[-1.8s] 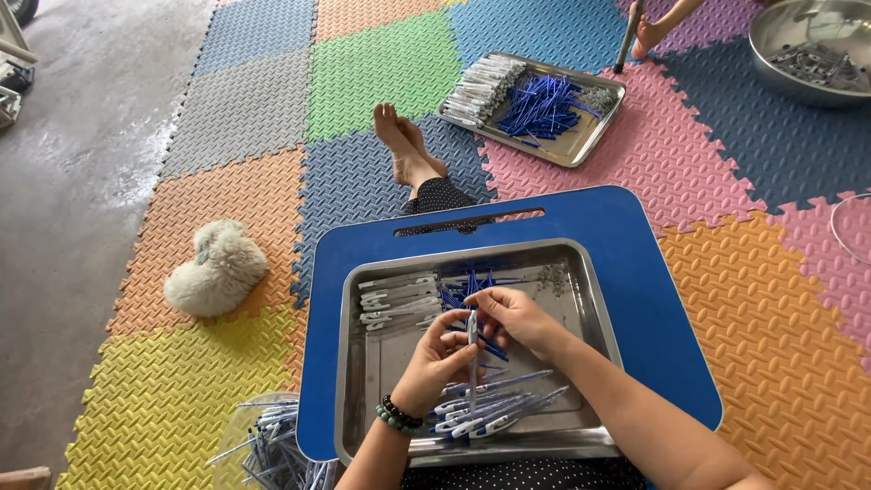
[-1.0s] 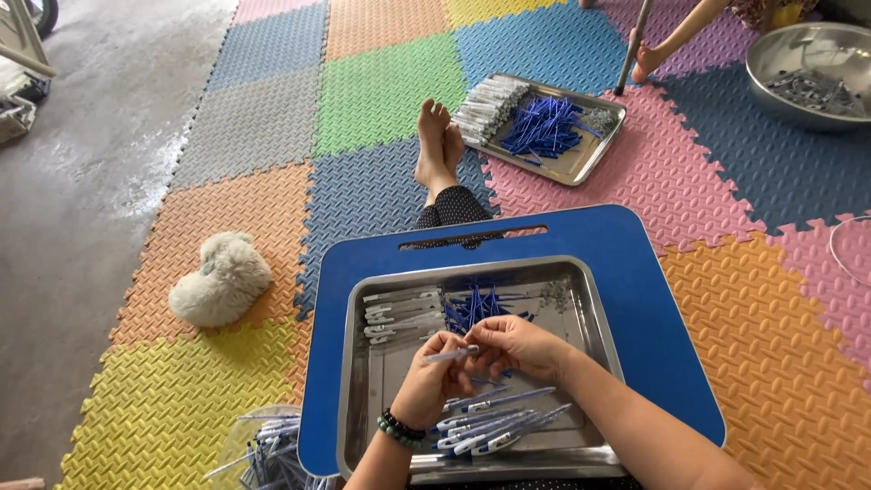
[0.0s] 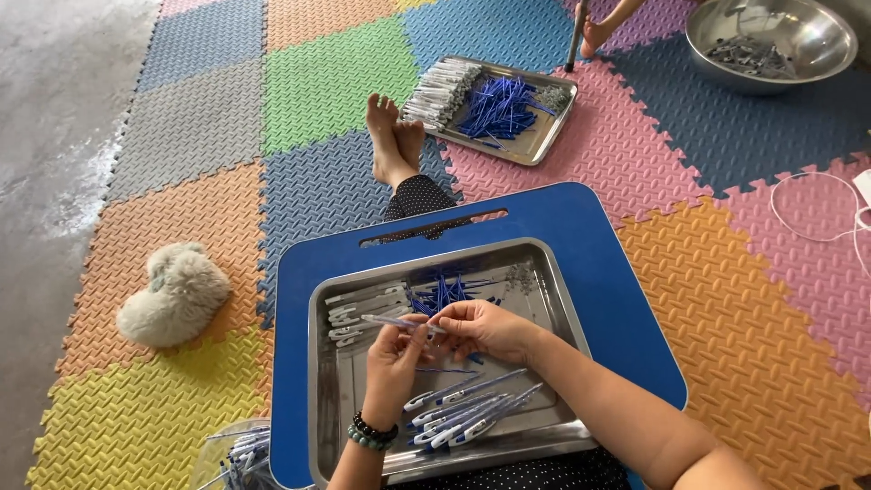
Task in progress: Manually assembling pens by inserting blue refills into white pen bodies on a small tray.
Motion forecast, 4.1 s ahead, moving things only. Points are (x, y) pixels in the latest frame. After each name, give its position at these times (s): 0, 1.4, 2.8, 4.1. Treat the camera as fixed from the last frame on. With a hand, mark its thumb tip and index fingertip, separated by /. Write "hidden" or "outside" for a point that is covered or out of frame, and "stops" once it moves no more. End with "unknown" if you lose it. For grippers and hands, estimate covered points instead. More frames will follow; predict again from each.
white pen with blue trim: (404, 324) (408, 305) (381, 303) hidden
left hand: (426, 333)/(427, 319) (429, 315)/(419, 313) (354, 310)/(368, 301) (419, 404)/(413, 395)
right hand: (441, 323)/(433, 327) (452, 288)/(419, 312) (533, 268)/(535, 264) (444, 314)/(446, 306)

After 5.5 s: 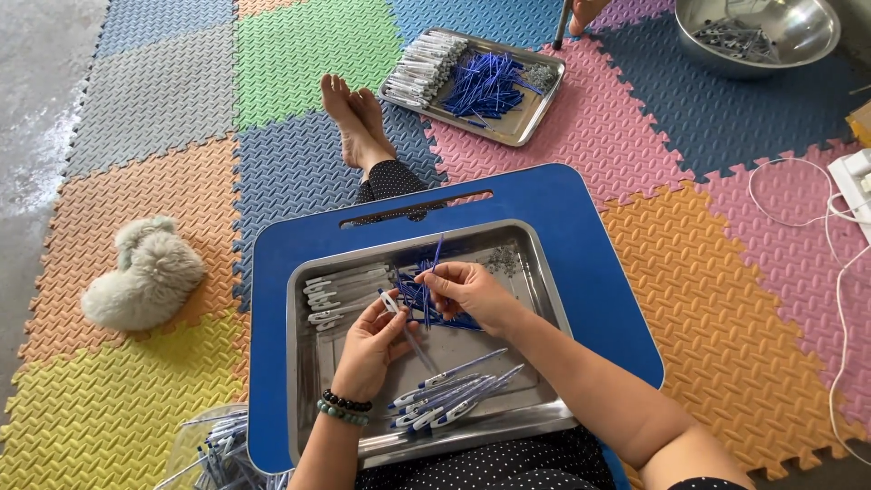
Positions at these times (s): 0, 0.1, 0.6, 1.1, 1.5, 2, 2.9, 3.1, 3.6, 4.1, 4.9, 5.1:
white pen with blue trim: (408, 333) (407, 332) (405, 332) (409, 331) (409, 332) (411, 332) (411, 333) (411, 334) (410, 323) (412, 323) (412, 324) (425, 339)
thin blue refill: (434, 265) (434, 262) (439, 272) (437, 276) (436, 277) (436, 278) (436, 278) (437, 278) (440, 281) (436, 290) hidden hidden
left hand: (399, 313)/(396, 291) (399, 314)/(394, 290) (395, 316)/(402, 298) (406, 326)/(405, 298) (408, 326)/(407, 299) (409, 327)/(409, 300) (409, 329)/(409, 300) (409, 330)/(408, 300) (407, 318)/(402, 288) (412, 318)/(402, 291) (411, 321)/(401, 292) (425, 343)/(426, 309)
right hand: (428, 276)/(423, 281) (429, 275)/(425, 287) (429, 281)/(425, 285) (426, 284)/(424, 286) (426, 286)/(423, 288) (425, 299)/(424, 292) (425, 298)/(423, 291) (424, 300)/(423, 292) (411, 305)/(415, 297) (407, 315)/(410, 306) (437, 303)/(431, 266) (419, 297)/(425, 303)

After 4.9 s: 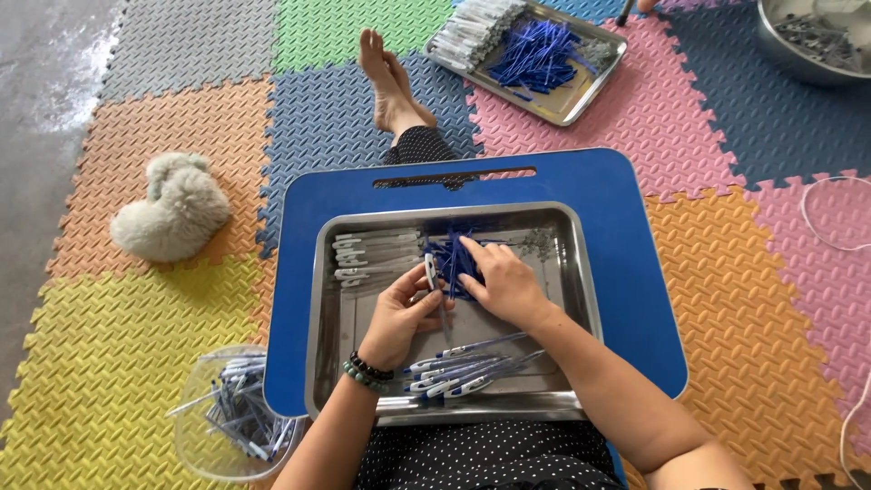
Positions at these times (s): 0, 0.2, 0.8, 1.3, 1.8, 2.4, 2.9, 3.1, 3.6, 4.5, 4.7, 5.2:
white pen with blue trim: (438, 295) (452, 312) (451, 326) (446, 332) (430, 322) (421, 329) (419, 326) (416, 325) (398, 296) (384, 287) stops
thin blue refill: hidden hidden hidden hidden hidden (458, 267) (460, 264) (461, 261) (468, 257) (550, 216) (562, 212) (483, 246)
left hand: (438, 292)/(431, 262) (451, 316)/(454, 282) (452, 328)/(461, 297) (449, 324)/(451, 279) (430, 299)/(443, 281) (423, 307)/(435, 298) (423, 304)/(433, 300) (421, 301)/(433, 298) (396, 284)/(411, 277) (420, 331)/(420, 325) (441, 372)/(436, 356) (422, 373)/(418, 368)
right hand: (466, 278)/(464, 240) (451, 269)/(455, 277) (469, 255)/(457, 261) (473, 250)/(467, 250) (448, 272)/(439, 294) (474, 243)/(453, 260) (466, 254)/(458, 262) (467, 251)/(458, 259) (475, 242)/(469, 250) (555, 210)/(549, 214) (561, 209)/(559, 211) (475, 271)/(474, 263)

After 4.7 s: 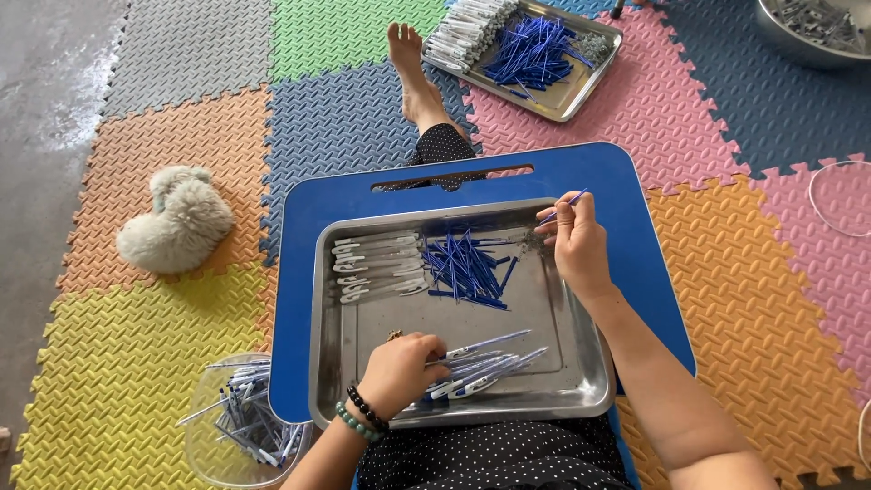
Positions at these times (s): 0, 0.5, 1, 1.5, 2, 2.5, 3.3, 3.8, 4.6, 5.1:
white pen with blue trim: (456, 359) (444, 363) (447, 282) (438, 292) (442, 291) (441, 292) (443, 298) (458, 335) (451, 346) (447, 359)
thin blue refill: (561, 208) (482, 245) (492, 242) (473, 253) (472, 255) (468, 266) hidden hidden hidden hidden
blue pen plunger: hidden hidden hidden hidden hidden hidden hidden (473, 267) (484, 262) (484, 251)
left hand: (445, 373)/(440, 357) (426, 375)/(422, 370) (437, 289)/(431, 280) (419, 275)/(427, 254) (439, 293)/(430, 255) (441, 293)/(426, 254) (444, 302)/(436, 261) (461, 332)/(470, 299) (454, 340)/(466, 290) (451, 359)/(471, 306)
right hand: (560, 205)/(558, 207) (476, 271)/(473, 263) (465, 256)/(471, 252) (444, 272)/(449, 261) (447, 273)/(449, 266) (443, 284)/(447, 276) (460, 273)/(463, 253) (478, 229)/(466, 243) (505, 211)/(494, 222) (481, 227)/(473, 230)

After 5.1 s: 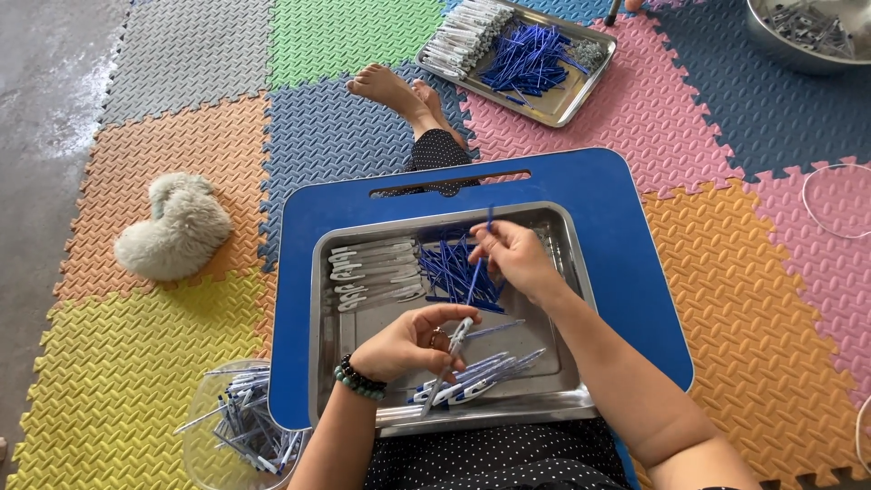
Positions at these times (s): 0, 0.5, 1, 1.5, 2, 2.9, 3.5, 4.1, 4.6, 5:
white pen with blue trim: (446, 362) (446, 338) (415, 293) (379, 263) hidden hidden hidden hidden hidden hidden
white pen with blue trim: (483, 331) (483, 331) (483, 331) (483, 331) (483, 331) (443, 298) (440, 306) (444, 309) (440, 317) (453, 335)
thin blue refill: hidden hidden (457, 304) (514, 229) (533, 215) (488, 255) (475, 275) (467, 300) hidden hidden
left hand: (450, 362)/(470, 309) (448, 326)/(459, 287) (417, 284)/(437, 284) (360, 258)/(363, 257) (389, 276)/(381, 273) (425, 284)/(428, 275) (426, 290)/(432, 268) (430, 290)/(432, 271) (431, 295)/(434, 275) (447, 308)/(448, 292)
right hand: (478, 230)/(471, 234) (479, 233)/(476, 259) (449, 280)/(440, 294) (511, 236)/(508, 235) (526, 216)/(523, 232) (453, 278)/(461, 267) (436, 299)/(442, 290) (443, 302)/(440, 296) (487, 285)/(472, 242) (447, 283)/(455, 291)

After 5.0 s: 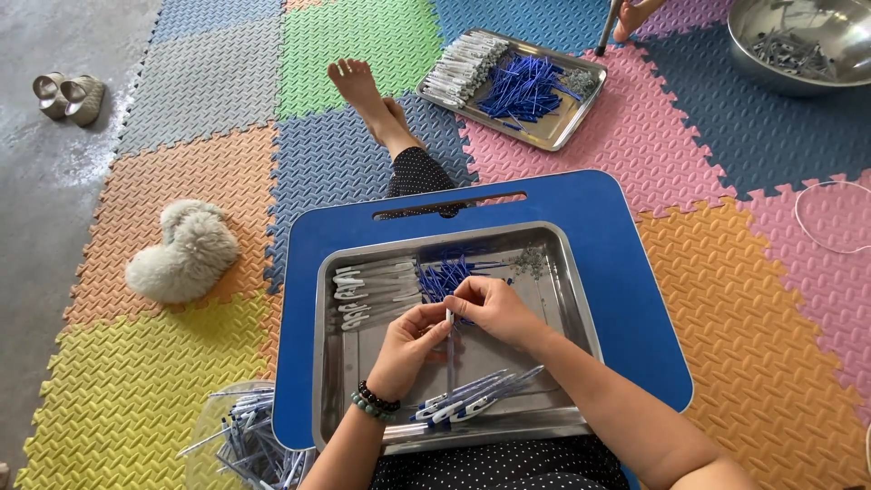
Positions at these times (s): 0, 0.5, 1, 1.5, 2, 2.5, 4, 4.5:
white pen with blue trim: (450, 350) (449, 362) (436, 359) (426, 349) (425, 356) (425, 353) hidden hidden
thin blue refill: hidden hidden hidden hidden (465, 284) (457, 293) (535, 253) (535, 253)
blue pen plunger: (449, 302) (465, 283) hidden hidden hidden hidden hidden hidden
left hand: (445, 324)/(446, 308) (455, 336)/(459, 320) (433, 320)/(444, 306) (426, 318)/(438, 313) (427, 319)/(437, 314) (429, 321)/(440, 319) (431, 352)/(420, 350) (457, 399)/(455, 391)
right hand: (445, 298)/(453, 306) (477, 258)/(466, 262) (456, 279)/(456, 273) (454, 291)/(449, 302) (471, 270)/(462, 280) (456, 293)/(454, 298) (527, 261)/(531, 263) (528, 263)/(532, 263)

